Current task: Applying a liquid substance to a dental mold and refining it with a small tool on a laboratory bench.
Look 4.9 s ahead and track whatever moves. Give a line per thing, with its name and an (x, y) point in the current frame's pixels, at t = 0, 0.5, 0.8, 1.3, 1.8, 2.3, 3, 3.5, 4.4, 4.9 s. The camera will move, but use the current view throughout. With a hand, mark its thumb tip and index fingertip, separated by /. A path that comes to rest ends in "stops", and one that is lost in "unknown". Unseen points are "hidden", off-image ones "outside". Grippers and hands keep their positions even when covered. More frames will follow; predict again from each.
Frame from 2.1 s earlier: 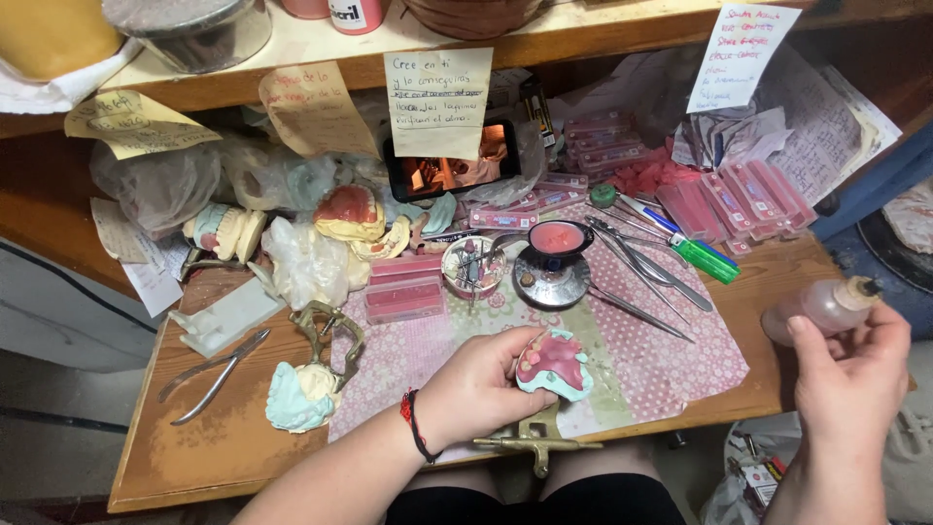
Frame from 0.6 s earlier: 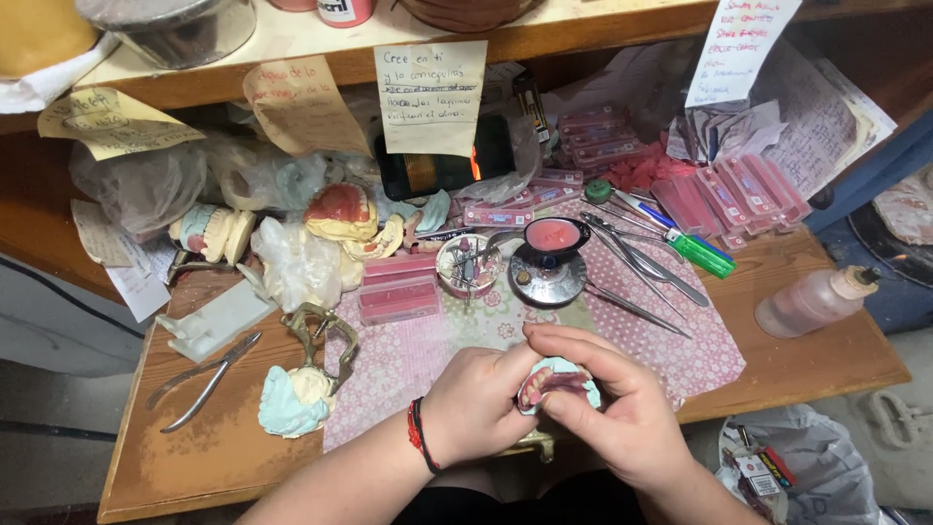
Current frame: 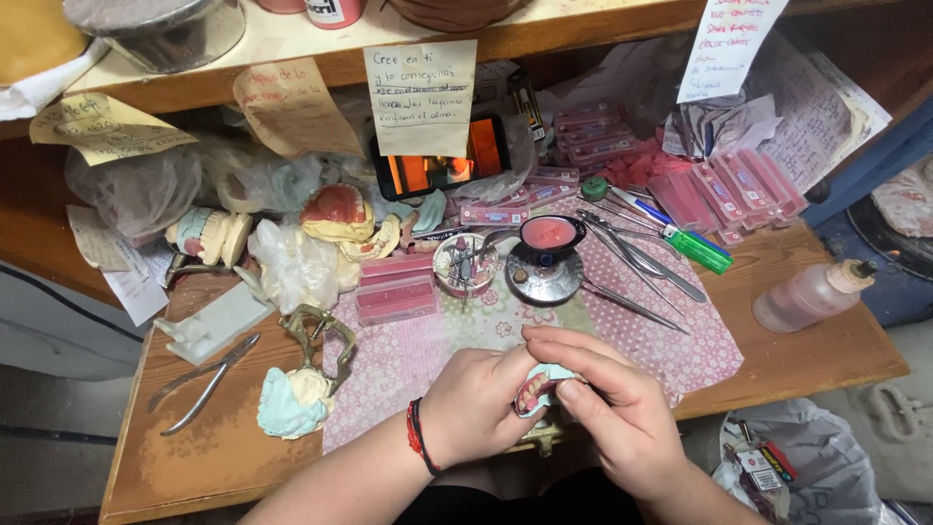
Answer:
blue dental mold with pink wax on brass articulator: (544, 391) (540, 361) (534, 355) (527, 347) (533, 355) (502, 349) (485, 342) stops
thin metal wax spatula: (634, 306) (634, 306) (629, 306) (623, 305) (662, 321) (629, 270) (621, 269) (626, 269) (634, 261) (633, 264)
left hand: (541, 402)/(546, 369) (537, 386)/(545, 331) (543, 383)/(537, 327) (538, 380)/(532, 323) (541, 385)/(536, 324) (515, 378)/(518, 334) (498, 367)/(497, 316) (500, 367)/(496, 324) (502, 370)/(500, 337) (501, 368)/(501, 340)
right hand: (565, 384)/(530, 350) (631, 347)/(641, 288) (694, 301)/(674, 313) (650, 322)/(647, 324) (639, 329)/(647, 302) (621, 268)/(604, 262) (635, 258)/(608, 262) (637, 258)/(611, 262) (649, 250)/(620, 254) (651, 258)/(625, 257)

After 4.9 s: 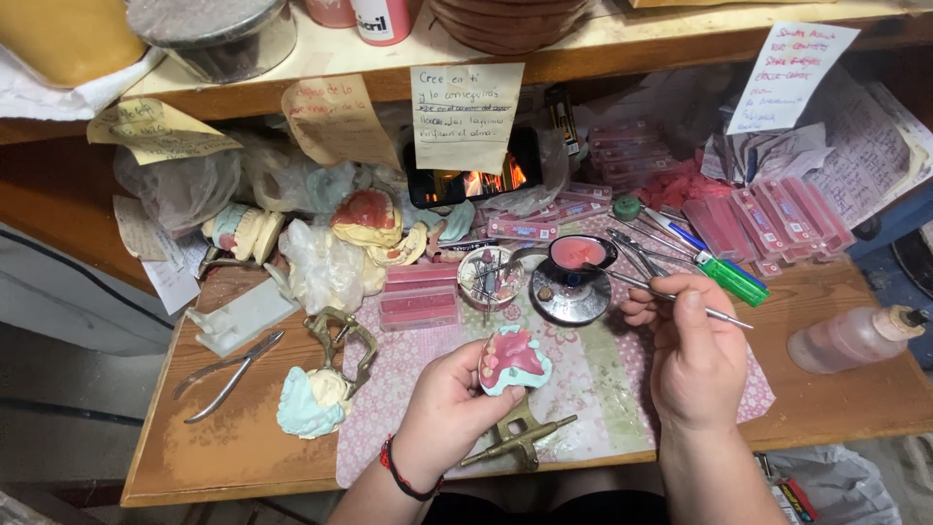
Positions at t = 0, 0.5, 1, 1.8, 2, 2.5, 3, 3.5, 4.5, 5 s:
thin metal wax spatula: (671, 296) (648, 343) (637, 362) (644, 383) (644, 388) (678, 345) (670, 314) (666, 291) (667, 293) (618, 373)
right hand: (690, 290)/(660, 285) (676, 336)/(649, 334) (653, 363)/(640, 352) (662, 392)/(649, 378) (658, 396)/(647, 381) (706, 349)/(675, 335) (715, 307)/(678, 306) (684, 280)/(660, 281) (688, 290)/(666, 286) (640, 370)/(617, 366)

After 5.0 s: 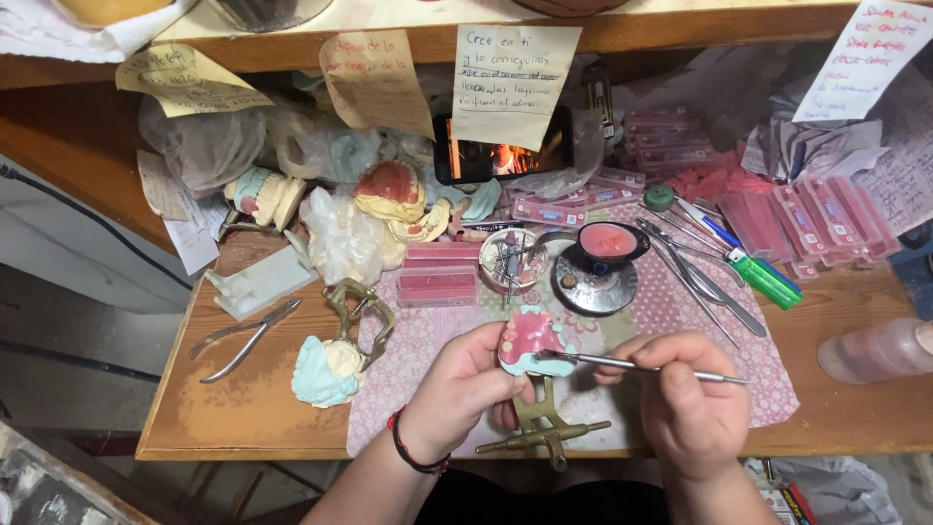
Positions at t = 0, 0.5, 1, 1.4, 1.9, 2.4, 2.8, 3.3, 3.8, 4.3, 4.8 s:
blue dental mold with pink wax on brass articulator: (534, 347) (522, 345) (519, 345) (526, 345) (521, 340) (519, 334) (515, 336) stops
thin metal wax spatula: (644, 367) (629, 381) (622, 388) (624, 392) (639, 397) (700, 283) (700, 285) (646, 369) (642, 390) (643, 365) (645, 377)
left hand: (524, 385)/(538, 362) (514, 378)/(532, 346) (516, 377)/(521, 342) (523, 370)/(521, 334) (518, 361)/(511, 319) (504, 348)/(506, 322) (496, 346)/(508, 322) (487, 344)/(506, 324) (487, 341)/(505, 323) (484, 332)/(511, 327) (483, 330)/(514, 326)
right hand: (669, 367)/(643, 360) (646, 388)/(625, 377) (640, 402)/(617, 388) (640, 407)/(618, 391) (657, 410)/(634, 397) (725, 275)/(691, 270) (725, 280)/(691, 275) (670, 364)/(637, 363) (658, 396)/(633, 385) (664, 364)/(638, 364) (665, 376)/(642, 370)

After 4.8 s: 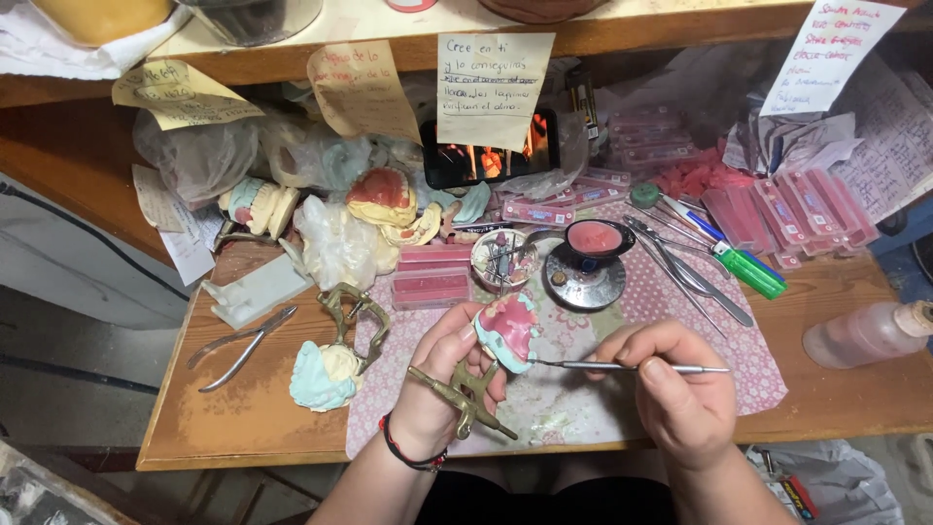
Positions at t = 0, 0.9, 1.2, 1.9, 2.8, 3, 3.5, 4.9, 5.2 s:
blue dental mold with pink wax on brass articulator: (504, 338) (503, 339) (503, 339) (505, 343) (508, 349) (508, 348) (509, 347) (526, 389) (538, 433)
thin metal wax spatula: (630, 366) (636, 374) (635, 370) (692, 278) (628, 355) (630, 356) (633, 359) (614, 326) (568, 365)
left hand: (473, 328)/(504, 324) (471, 327)/(503, 327) (473, 328)/(506, 326) (471, 330)/(507, 325) (477, 331)/(509, 326) (476, 331)/(509, 326) (475, 331)/(508, 326) (492, 355)/(526, 369) (508, 382)/(529, 418)
right hand: (648, 364)/(627, 360) (652, 379)/(632, 369) (649, 375)/(630, 366) (711, 266)/(687, 267) (649, 348)/(630, 347) (652, 350)/(631, 346) (655, 355)/(632, 352) (582, 432)/(604, 352) (550, 463)/(565, 399)

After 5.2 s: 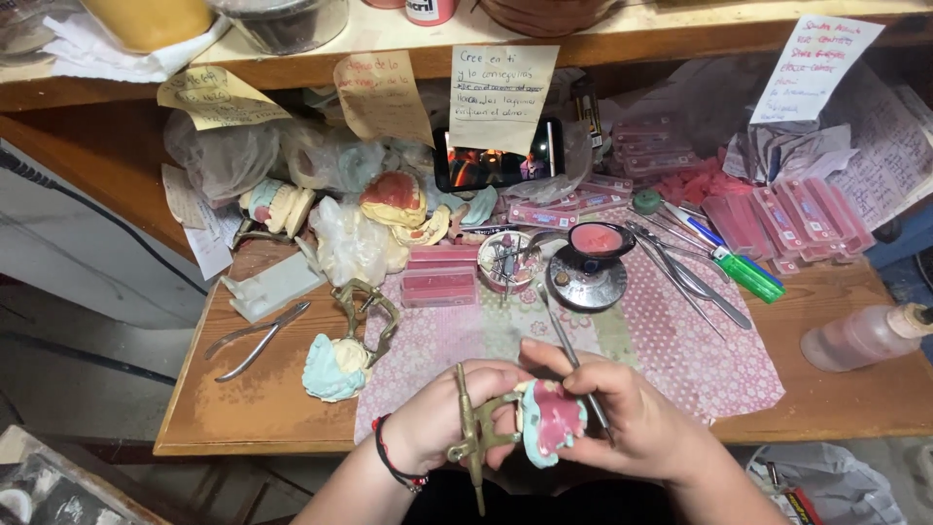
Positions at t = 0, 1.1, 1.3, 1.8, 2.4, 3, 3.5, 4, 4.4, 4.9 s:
blue dental mold with pink wax on brass articulator: (544, 423) (551, 382) (534, 364) (549, 345) (533, 339) (533, 346) stops
thin metal wax spatula: (573, 357) (594, 350) (634, 323) (708, 271) (686, 269) (683, 282) (643, 329) (632, 358) (708, 275) (687, 267)
left hand: (515, 375)/(535, 410) (510, 387)/(515, 340) (489, 365)/(496, 323) (511, 340)/(522, 298) (490, 323)/(506, 292) (491, 324)/(511, 296) (497, 327)/(515, 303) stops
right hand: (555, 451)/(570, 388) (546, 445)/(587, 356) (596, 414)/(622, 345) (722, 263)/(699, 253) (695, 260)/(678, 260) (706, 275)/(684, 274) (647, 325)/(628, 324) (629, 356)/(615, 348) (711, 273)/(695, 271) (696, 256)/(681, 257)

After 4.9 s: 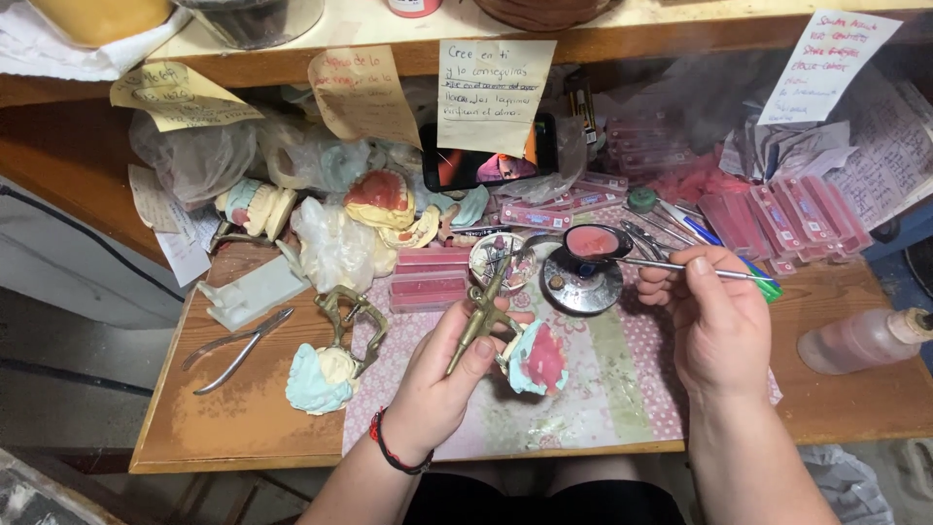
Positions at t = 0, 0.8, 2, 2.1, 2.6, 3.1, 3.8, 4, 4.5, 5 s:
thin metal wax spatula: (685, 268) (630, 373) (688, 270) (686, 270) (648, 344) (632, 374) (638, 371) (638, 371) (638, 369) (677, 325)
right hand: (695, 257)/(678, 258) (625, 378)/(608, 365) (699, 258)/(682, 258) (696, 259)/(680, 259) (664, 341)/(643, 337) (639, 379)/(617, 369) (640, 381)/(621, 365) (641, 385)/(618, 368) (644, 385)/(621, 371) (687, 340)/(666, 313)

